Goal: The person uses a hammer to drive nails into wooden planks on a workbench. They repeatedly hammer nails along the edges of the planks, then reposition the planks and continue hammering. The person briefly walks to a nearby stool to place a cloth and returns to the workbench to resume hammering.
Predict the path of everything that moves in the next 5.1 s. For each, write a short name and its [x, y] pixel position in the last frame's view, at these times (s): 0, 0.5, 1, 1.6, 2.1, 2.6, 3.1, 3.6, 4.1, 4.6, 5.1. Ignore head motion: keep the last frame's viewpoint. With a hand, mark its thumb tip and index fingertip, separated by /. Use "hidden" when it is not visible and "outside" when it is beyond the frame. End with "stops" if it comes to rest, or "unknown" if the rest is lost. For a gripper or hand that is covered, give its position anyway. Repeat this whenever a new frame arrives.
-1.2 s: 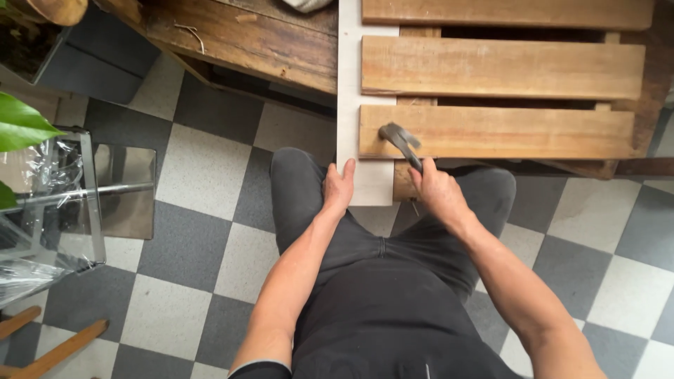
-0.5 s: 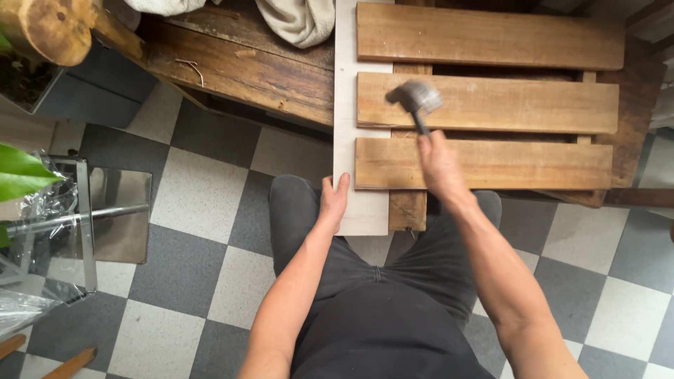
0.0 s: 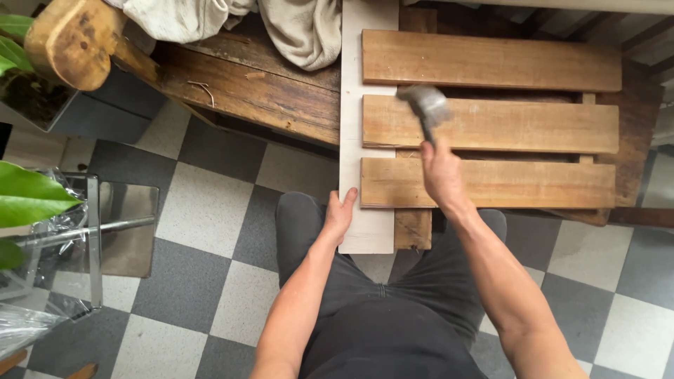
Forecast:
claw hammer with dark handle: [428, 128] [427, 79] [423, 45] [418, 54] [498, 207] [498, 231] [496, 234] [499, 231] [498, 229] [498, 233] [469, 240]
left hand: [352, 187]/[345, 194] [353, 189]/[347, 196] [354, 190]/[347, 196] [354, 192]/[345, 195] [415, 81]/[394, 44] [451, 86]/[432, 50] [431, 135]/[431, 97] [427, 186]/[420, 149] [442, 202]/[445, 164] [402, 215]/[426, 197] [363, 210]/[337, 193]
right hand: [416, 146]/[423, 156] [427, 96]/[426, 110] [421, 58]/[423, 78] [418, 65]/[419, 83] [492, 218]/[488, 231] [486, 243]/[485, 252] [483, 245]/[478, 247] [485, 241]/[481, 247] [484, 239]/[479, 245] [483, 242]/[480, 247] [467, 252]/[460, 256]

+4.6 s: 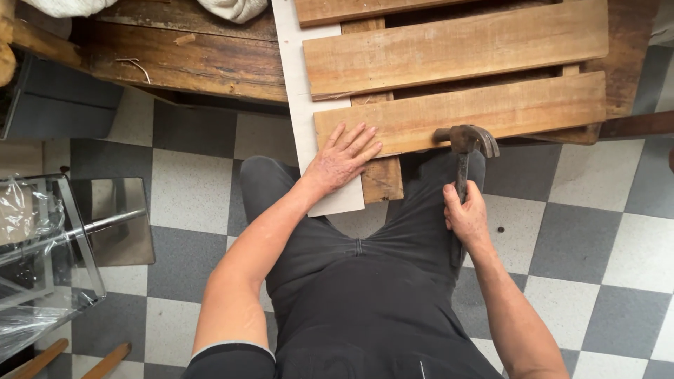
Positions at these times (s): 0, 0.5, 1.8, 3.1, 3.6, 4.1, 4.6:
claw hammer with dark handle: [462, 173] [429, 185] [440, 145] [435, 114] [413, 111] [393, 103] [391, 87]
left hand: [363, 169]/[381, 146] [322, 171]/[293, 157] [315, 161]/[313, 169] stops
right hand: [446, 185]/[446, 191] [427, 199]/[423, 203] [428, 169]/[429, 174] [422, 140]/[425, 143] [412, 131]/[408, 143] [390, 121]/[403, 129] [390, 97]/[404, 102]

